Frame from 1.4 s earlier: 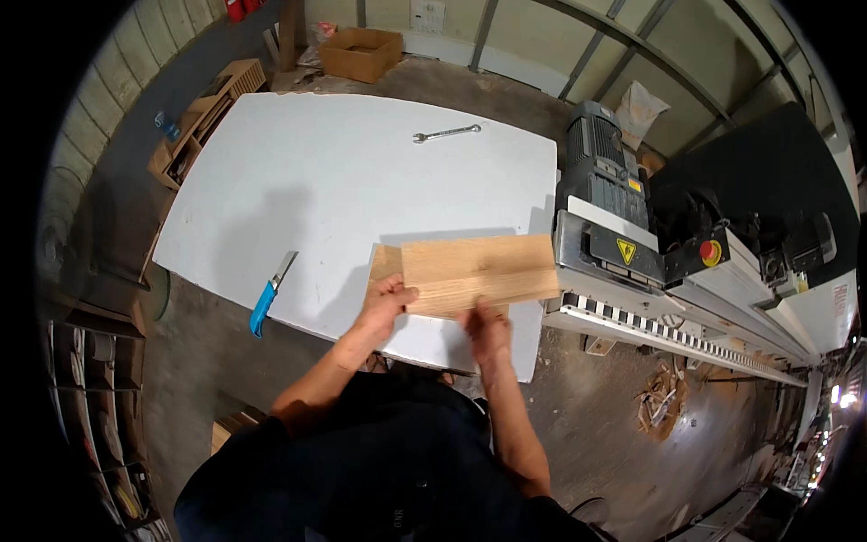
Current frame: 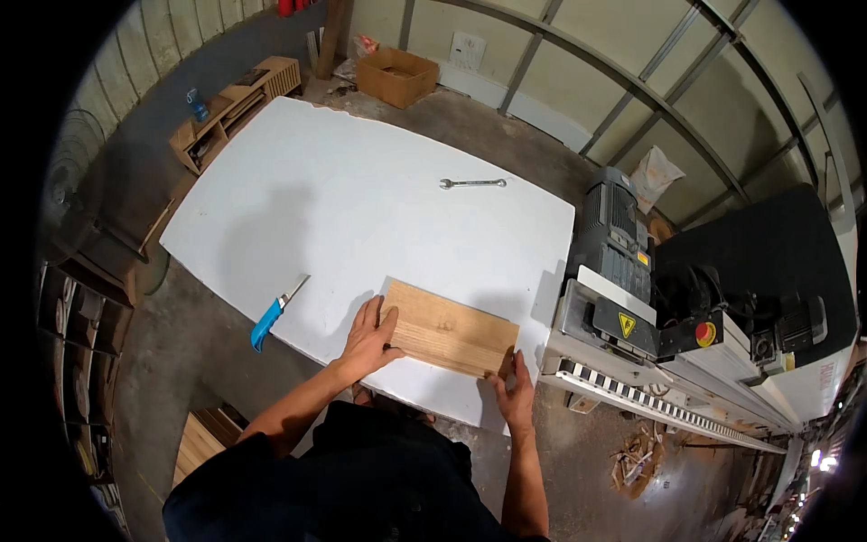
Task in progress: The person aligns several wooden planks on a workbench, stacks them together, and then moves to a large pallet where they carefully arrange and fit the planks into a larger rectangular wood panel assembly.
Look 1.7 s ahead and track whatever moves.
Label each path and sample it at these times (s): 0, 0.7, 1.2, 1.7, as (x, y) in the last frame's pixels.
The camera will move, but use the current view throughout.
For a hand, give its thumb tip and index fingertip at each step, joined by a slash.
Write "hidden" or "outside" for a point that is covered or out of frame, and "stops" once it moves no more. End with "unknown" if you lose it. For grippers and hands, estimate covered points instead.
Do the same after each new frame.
left hand: (401, 352)/(393, 310) (391, 349)/(391, 316) (387, 349)/(386, 317) (381, 345)/(382, 311)
right hand: (499, 375)/(521, 353) (496, 377)/(509, 359) (493, 375)/(505, 359) (481, 375)/(506, 353)

